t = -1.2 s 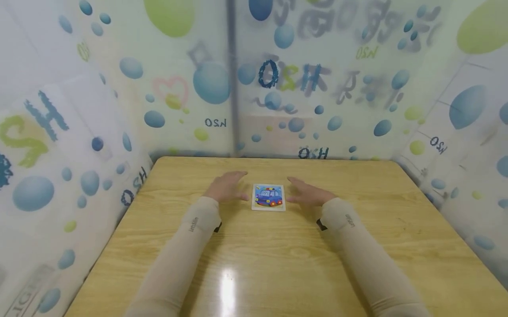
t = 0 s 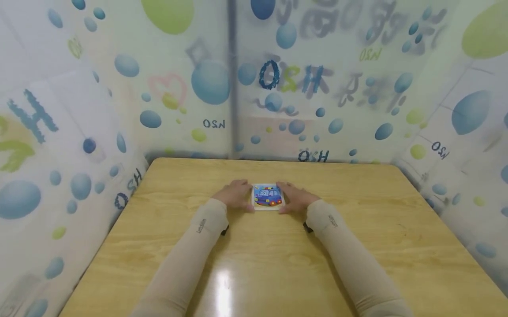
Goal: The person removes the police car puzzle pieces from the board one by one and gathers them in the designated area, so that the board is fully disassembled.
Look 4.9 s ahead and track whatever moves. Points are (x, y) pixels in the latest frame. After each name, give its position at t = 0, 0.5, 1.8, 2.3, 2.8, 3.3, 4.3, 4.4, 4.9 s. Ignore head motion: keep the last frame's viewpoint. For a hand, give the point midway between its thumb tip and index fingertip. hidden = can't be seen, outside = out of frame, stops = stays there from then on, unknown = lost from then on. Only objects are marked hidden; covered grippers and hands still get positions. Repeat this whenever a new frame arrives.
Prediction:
left hand: (250, 196) (251, 187) (251, 185) stops

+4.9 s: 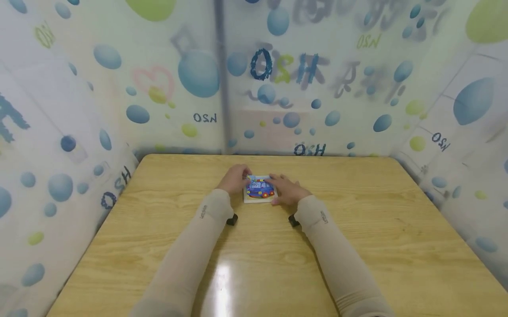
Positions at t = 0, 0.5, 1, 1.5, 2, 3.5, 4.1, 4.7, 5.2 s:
light blue corner puzzle piece: (252, 179) (250, 177) (246, 177) (241, 178) (232, 179) (187, 183) (182, 184) stops
left hand: (247, 178) (245, 177) (241, 176) (235, 176) (227, 176) (182, 179) (176, 181) stops

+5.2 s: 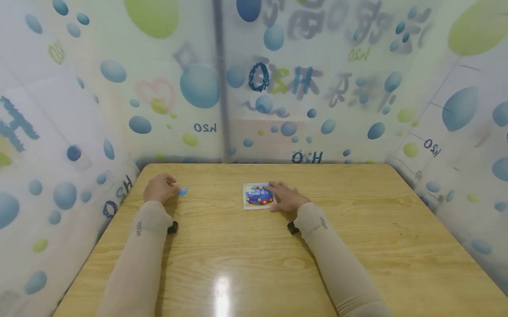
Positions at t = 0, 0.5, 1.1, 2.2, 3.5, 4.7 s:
left hand: (174, 185) (192, 182) (222, 179) (249, 186) stops

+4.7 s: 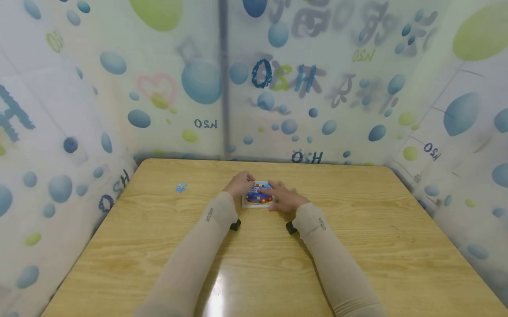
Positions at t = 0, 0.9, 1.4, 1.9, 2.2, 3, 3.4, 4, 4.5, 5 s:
puzzle piece with siren lights: (259, 186) (260, 185) (260, 186) (260, 182) (253, 180) (230, 181) (219, 184) (211, 186) stops
left hand: (250, 182) (252, 181) (251, 181) (252, 182) (244, 179) (221, 178) (211, 180) (203, 182) stops

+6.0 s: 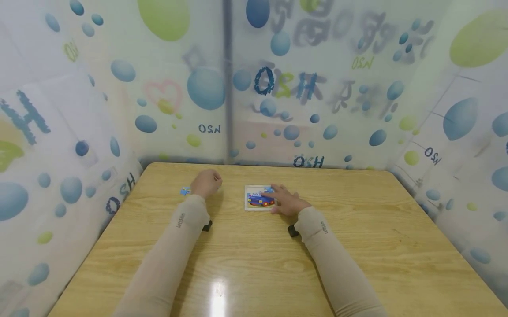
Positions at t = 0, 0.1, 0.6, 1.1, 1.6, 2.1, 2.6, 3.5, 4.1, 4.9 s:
left hand: (216, 181) (219, 182) (237, 185) (256, 183) (260, 181) (262, 182) (263, 187) stops

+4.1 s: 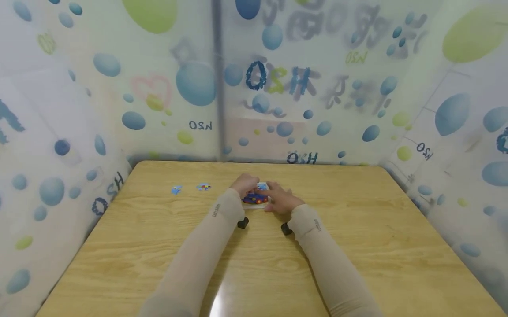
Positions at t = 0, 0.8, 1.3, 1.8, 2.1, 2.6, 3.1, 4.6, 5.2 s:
light blue corner puzzle piece: (263, 186) (263, 186) (264, 186) (262, 187) (263, 186) (264, 187) (265, 187) (231, 188) (234, 187)
left hand: (253, 185) (255, 185) (257, 184) (251, 181) (252, 181) (253, 181) (258, 182) (226, 184) (228, 185)

